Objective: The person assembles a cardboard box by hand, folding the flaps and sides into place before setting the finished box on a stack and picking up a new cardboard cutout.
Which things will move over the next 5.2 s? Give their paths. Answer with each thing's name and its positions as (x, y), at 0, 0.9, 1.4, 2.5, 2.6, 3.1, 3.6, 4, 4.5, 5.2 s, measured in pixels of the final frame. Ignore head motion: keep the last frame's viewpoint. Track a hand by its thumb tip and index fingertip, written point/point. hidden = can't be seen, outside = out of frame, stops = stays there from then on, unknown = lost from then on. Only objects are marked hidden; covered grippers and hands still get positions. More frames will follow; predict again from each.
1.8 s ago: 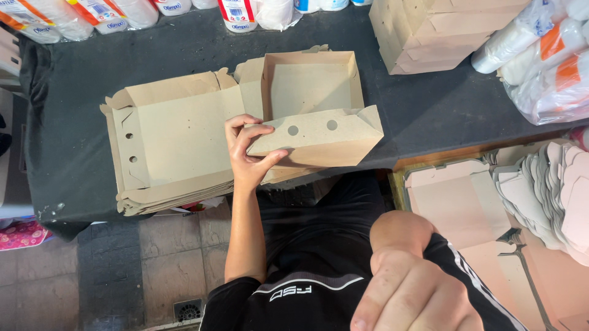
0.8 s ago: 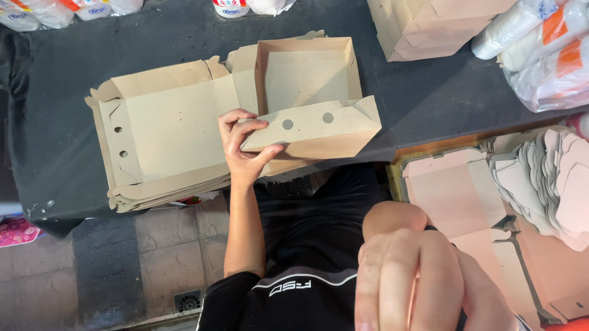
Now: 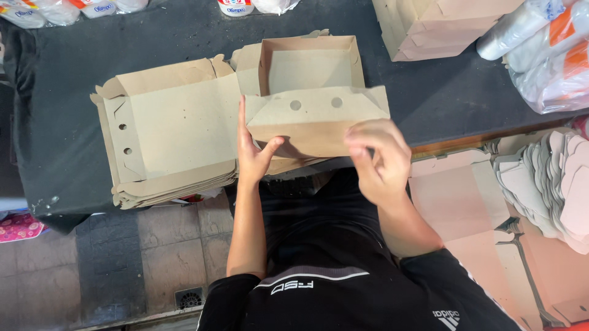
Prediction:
brown cardboard pizza box: (315, 106) (317, 106) (328, 98) (312, 104) (308, 105) (301, 103) (305, 98) (317, 124) (329, 132) (346, 131)
left hand: (285, 136)/(239, 99) (269, 139)/(256, 110) (279, 138)/(269, 115) (272, 138)/(256, 129) (270, 137)/(255, 127) (270, 130)/(254, 116) (266, 141)/(232, 105) (275, 146)/(252, 107) (288, 153)/(270, 124) (308, 146)/(299, 124)
right hand: (359, 144)/(346, 138) (364, 123)/(365, 116) (376, 120)/(375, 117) (359, 123)/(363, 115) (357, 124)/(361, 116) (354, 114)/(358, 110) (340, 130)/(362, 92) (347, 142)/(368, 99) (361, 148)/(380, 106) (404, 151)/(393, 141)

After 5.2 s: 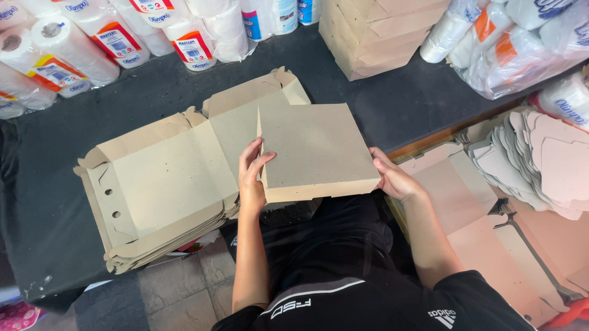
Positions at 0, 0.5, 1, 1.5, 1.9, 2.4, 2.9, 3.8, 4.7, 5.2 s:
brown cardboard pizza box: (318, 152) (348, 111) (448, 25) hidden hidden hidden hidden hidden hidden hidden
left hand: (284, 173)/(271, 154) (298, 155)/(278, 129) (318, 165)/(309, 141) (328, 166)/(323, 142) (325, 166)/(320, 143) (312, 184)/(311, 163) (288, 184)/(288, 170) (269, 162)/(272, 160) (246, 154)/(248, 151) (256, 153)/(258, 150)
right hand: (375, 159)/(365, 152) (395, 157)/(388, 143) (476, 33)/(485, 26) unknown

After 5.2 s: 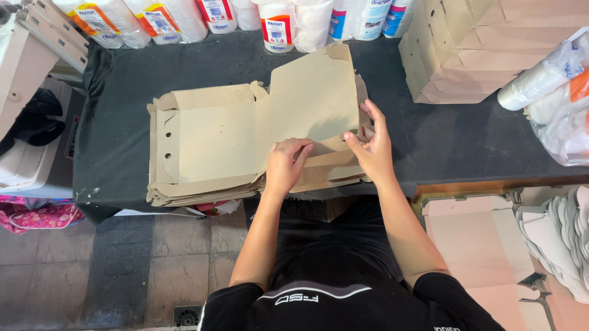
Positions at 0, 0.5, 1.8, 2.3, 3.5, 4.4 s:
brown cardboard pizza box: (267, 133) (267, 141) (268, 140) (268, 140) (272, 134) (290, 123)
left hand: (311, 147)/(314, 145) (313, 172)/(315, 171) (320, 181)/(323, 180) (323, 185)/(325, 183) (317, 156)/(315, 153) (311, 165)/(307, 144)
right hand: (348, 132)/(369, 101) (360, 90)/(372, 75) (360, 73)/(355, 76) (353, 83)/(354, 82) (303, 167)/(317, 158) (308, 153)/(330, 127)

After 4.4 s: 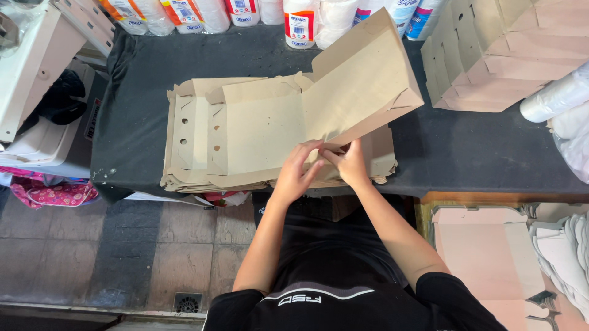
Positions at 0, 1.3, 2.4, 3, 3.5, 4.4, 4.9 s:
brown cardboard pizza box: (307, 120) (311, 118) (317, 113) (318, 107) (328, 104) stops
left hand: (325, 162)/(322, 142) (301, 160)/(298, 155) (286, 157)/(269, 146) (313, 149)/(314, 141) (335, 153)/(326, 144) (339, 158)/(324, 139) (333, 174)/(317, 158)
right hand: (321, 152)/(346, 127) (320, 144)/(335, 132) (347, 143)/(340, 139) (332, 164)/(324, 174) (349, 152)/(353, 132) (340, 148)/(332, 139) (337, 129)/(328, 118)

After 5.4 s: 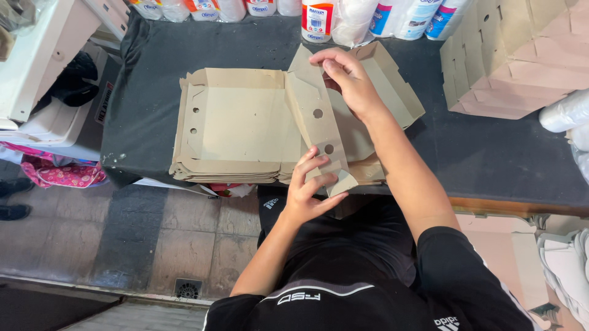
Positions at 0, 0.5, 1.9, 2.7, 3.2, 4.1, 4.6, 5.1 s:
brown cardboard pizza box: (345, 112) (349, 113) (345, 114) (343, 115) (342, 116) (329, 96) (316, 112) (313, 117)
left hand: (345, 192)/(334, 177) (347, 198)/(338, 183) (328, 190)/(318, 177) (321, 192)/(312, 181) (309, 178)/(274, 172) (284, 147)/(240, 130) (257, 174)/(247, 158) (239, 181)/(230, 166)
right hand: (325, 61)/(312, 60) (322, 48)/(312, 42) (307, 73)/(301, 65) (301, 76)/(297, 68) (293, 85)/(286, 82) (278, 149)/(277, 150) (302, 82)/(297, 59) (306, 72)/(301, 69)

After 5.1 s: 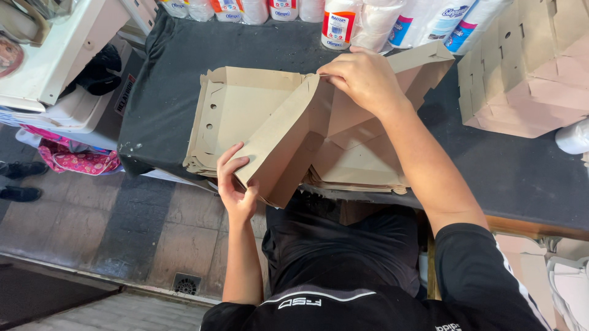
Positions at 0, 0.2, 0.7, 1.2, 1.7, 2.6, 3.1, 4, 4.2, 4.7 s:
brown cardboard pizza box: (331, 120) (331, 120) (332, 120) (335, 117) (339, 114) (337, 115) (343, 108) (346, 112) (358, 114) (370, 113)
left hand: (255, 176)/(247, 161) (254, 176)/(246, 161) (252, 172)/(244, 157) (268, 170)/(260, 153) (287, 169)/(277, 154) (285, 170)/(254, 144) (297, 186)/(268, 158) (321, 160)/(282, 134) (340, 155)/(304, 124) (365, 166)/(353, 132)
right hand: (327, 76)/(322, 73) (332, 75)/(319, 72) (332, 91)/(313, 85) (338, 88)/(321, 81) (330, 90)/(324, 79) (339, 80)/(336, 71) (463, 43)/(465, 20) (381, 143)/(402, 107) (363, 154)/(398, 119) (360, 155)/(401, 130)

